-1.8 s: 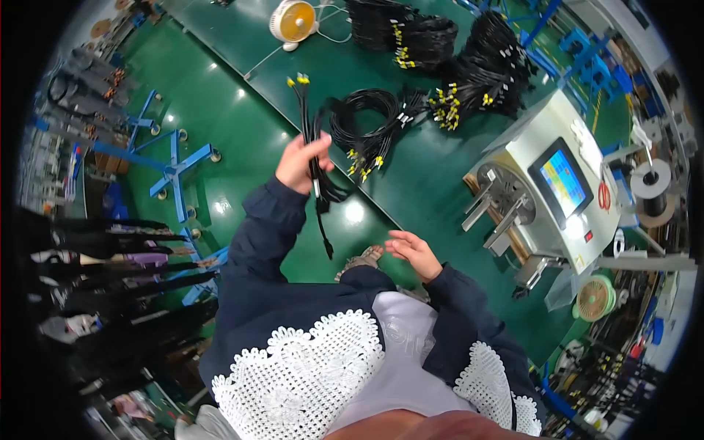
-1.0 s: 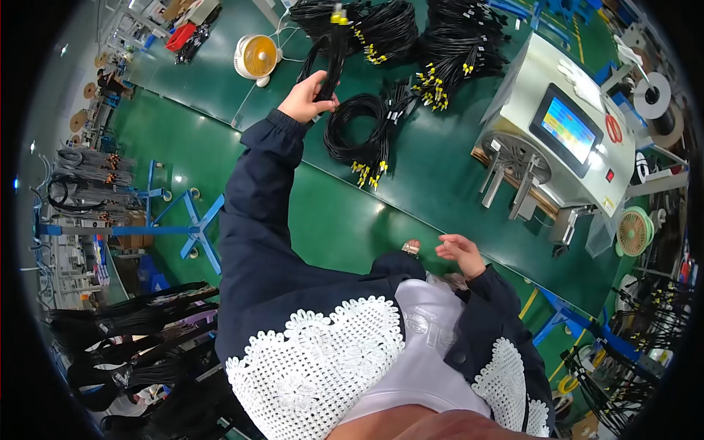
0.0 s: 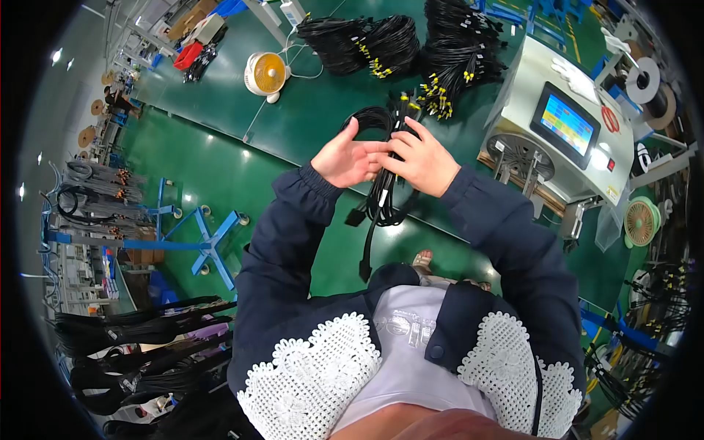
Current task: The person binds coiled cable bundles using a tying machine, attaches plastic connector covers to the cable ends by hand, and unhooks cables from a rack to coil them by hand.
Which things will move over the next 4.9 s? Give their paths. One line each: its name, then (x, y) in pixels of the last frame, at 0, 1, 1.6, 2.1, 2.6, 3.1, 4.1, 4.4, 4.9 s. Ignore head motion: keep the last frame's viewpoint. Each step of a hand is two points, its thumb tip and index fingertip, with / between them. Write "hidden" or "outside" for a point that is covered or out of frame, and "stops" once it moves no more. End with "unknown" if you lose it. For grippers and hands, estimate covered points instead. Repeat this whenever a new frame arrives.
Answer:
coiled black cable with yellow terminals: (387, 176) (370, 142) (370, 135) (369, 137) (369, 137) (369, 137) (366, 133) (360, 129) (384, 189)
left hand: (350, 119)/(395, 146) (350, 153)/(332, 144) (391, 144)/(383, 133) (549, 233)/(549, 231) (585, 285)/(586, 281) (576, 255)/(580, 232) (397, 137)/(382, 129) (392, 131)/(378, 125) (408, 184)/(409, 188)
right hand: (398, 162)/(386, 158) (384, 137)/(394, 126) (485, 280)/(483, 281) (523, 329)/(526, 324) (530, 346)/(531, 342) (567, 330)/(568, 328) (541, 296)/(542, 290) (521, 288)/(522, 282) (514, 245)/(505, 232)

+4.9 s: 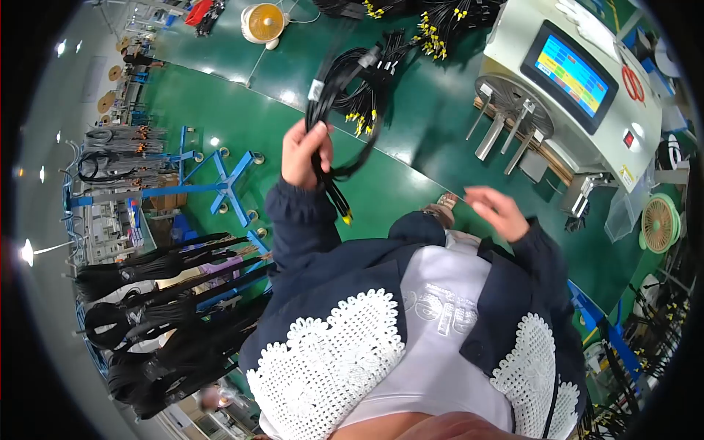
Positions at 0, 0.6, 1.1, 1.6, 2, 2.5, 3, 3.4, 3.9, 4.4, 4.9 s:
coiled black cable with yellow terminals: (339, 130) (402, 200) (382, 147) (384, 115) (371, 112) (361, 114) (356, 124) (360, 136) (362, 173) (433, 222) (449, 224)
small black plastic connector cover: hidden hidden hidden hidden hidden hidden hidden hidden hidden (580, 221) (605, 259)
left hand: (321, 125)/(328, 130) (399, 273)/(394, 249) (356, 145)/(361, 116) (365, 95)/(376, 93) (351, 96)/(359, 94) (349, 94)/(355, 90) (353, 97)/(358, 93) (355, 96)/(367, 100) (378, 178)/(384, 162) (484, 292)/(496, 252) (528, 293)/(518, 279)
right hand: (476, 207)/(469, 190) (448, 207)/(438, 178) (383, 118)/(376, 107) (399, 43)/(397, 47) (388, 45)/(396, 45) (364, 27)/(363, 23) (369, 23)/(371, 26) (382, 39)/(394, 37) (525, 258)/(521, 249) (580, 224)/(585, 221) (605, 269)/(608, 253)

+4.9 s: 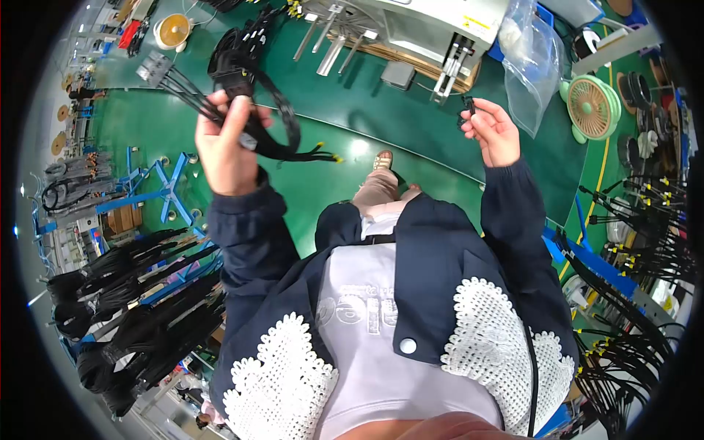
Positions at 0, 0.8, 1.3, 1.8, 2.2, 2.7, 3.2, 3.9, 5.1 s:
coiled black cable with yellow terminals: (248, 110) (246, 143) (238, 157) (212, 168) (201, 204) (201, 174) (214, 151) (213, 166) (207, 169)
small black plastic connector cover: (470, 107) (293, 124) (279, 162) (232, 179) (202, 191) (192, 160) (222, 131) (220, 145) (218, 148)
left hand: (240, 101)/(227, 93) (257, 131)/(253, 118) (244, 146)/(242, 132) (218, 166)/(214, 157) (209, 195)/(204, 190) (211, 158)/(201, 154) (228, 137)/(217, 132) (231, 151)/(217, 148) (220, 161)/(214, 151)
right hand: (474, 117)/(473, 100) (301, 129)/(281, 118) (275, 176)/(272, 189) (243, 180)/(232, 177) (207, 183)/(197, 183) (208, 156)/(187, 155) (236, 129)/(222, 121) (230, 143)/(221, 136) (226, 149)/(223, 140)

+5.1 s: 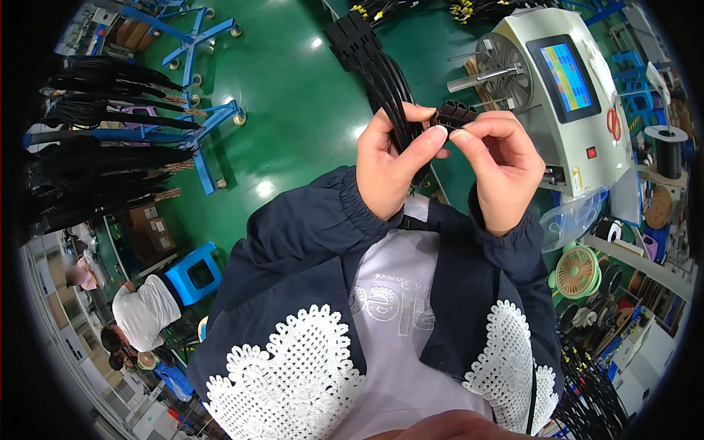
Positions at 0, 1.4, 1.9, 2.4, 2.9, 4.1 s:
coiled black cable with yellow terminals: (400, 115) (457, 143) (495, 171) (484, 148) (491, 189) (486, 197)
small black plastic connector cover: hidden hidden (495, 223) (507, 214) (547, 180) (503, 179)
left hand: (436, 134)/(427, 112) (447, 107)/(461, 105) (493, 146)/(491, 129) (476, 116)/(488, 154) (491, 167)/(498, 154) (482, 197)/(490, 152)
right hand: (458, 136)/(468, 129) (494, 199)/(481, 193) (495, 222)/(500, 227) (531, 229)/(535, 227) (549, 192)/(548, 162) (508, 193)/(518, 178)

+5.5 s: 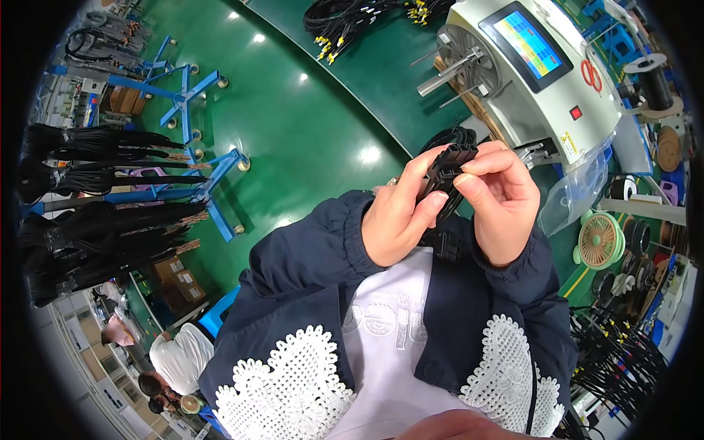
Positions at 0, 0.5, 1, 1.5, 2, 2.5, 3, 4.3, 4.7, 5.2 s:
coiled black cable with yellow terminals: (445, 176) (448, 171) (450, 182) (423, 178) (380, 114) (350, 6) outside hidden hidden hidden
left hand: (442, 194)/(441, 146) (438, 190)/(438, 155) (419, 172)/(438, 169) (414, 162)/(404, 131) (339, 89)/(336, 91) (338, 14)/(344, 11) (354, 6)/outside (564, 418)/(567, 418) outside outside
right hand: (457, 182)/(467, 168) (450, 178)/(452, 150) (436, 183)/(442, 173) (425, 215)/(426, 189) (376, 119)/(364, 102) (371, 13)/(365, 8) (438, 148)/(441, 142) unknown

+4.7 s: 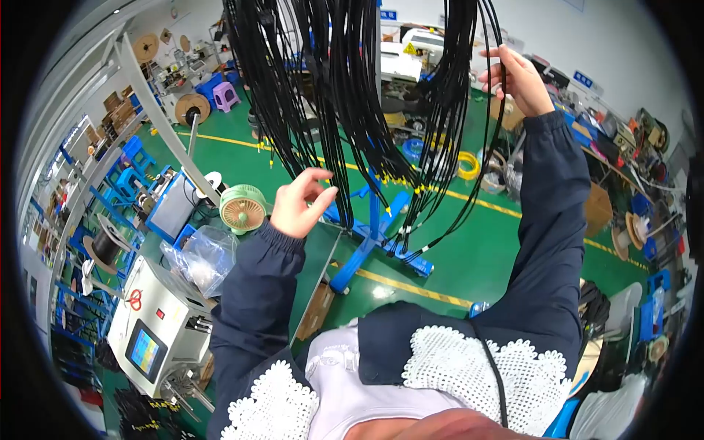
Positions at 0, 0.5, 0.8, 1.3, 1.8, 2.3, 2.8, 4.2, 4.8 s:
long black cable with yellow terminals: (503, 75) (528, 76) outside outside (552, 8) (642, 53) (613, 45) (543, 27) (548, 48)
left hand: (330, 191)/(327, 179) (348, 179)/(349, 165) (355, 144)/(346, 112) (392, 140)/(361, 93) (359, 180)/(350, 170) (421, 144)/(410, 140) (468, 179)/(447, 158) (382, 161)/(386, 155) (389, 167)/(385, 169)
right hand: (502, 48)/(483, 54) (523, 77)/(512, 81) outside unknown

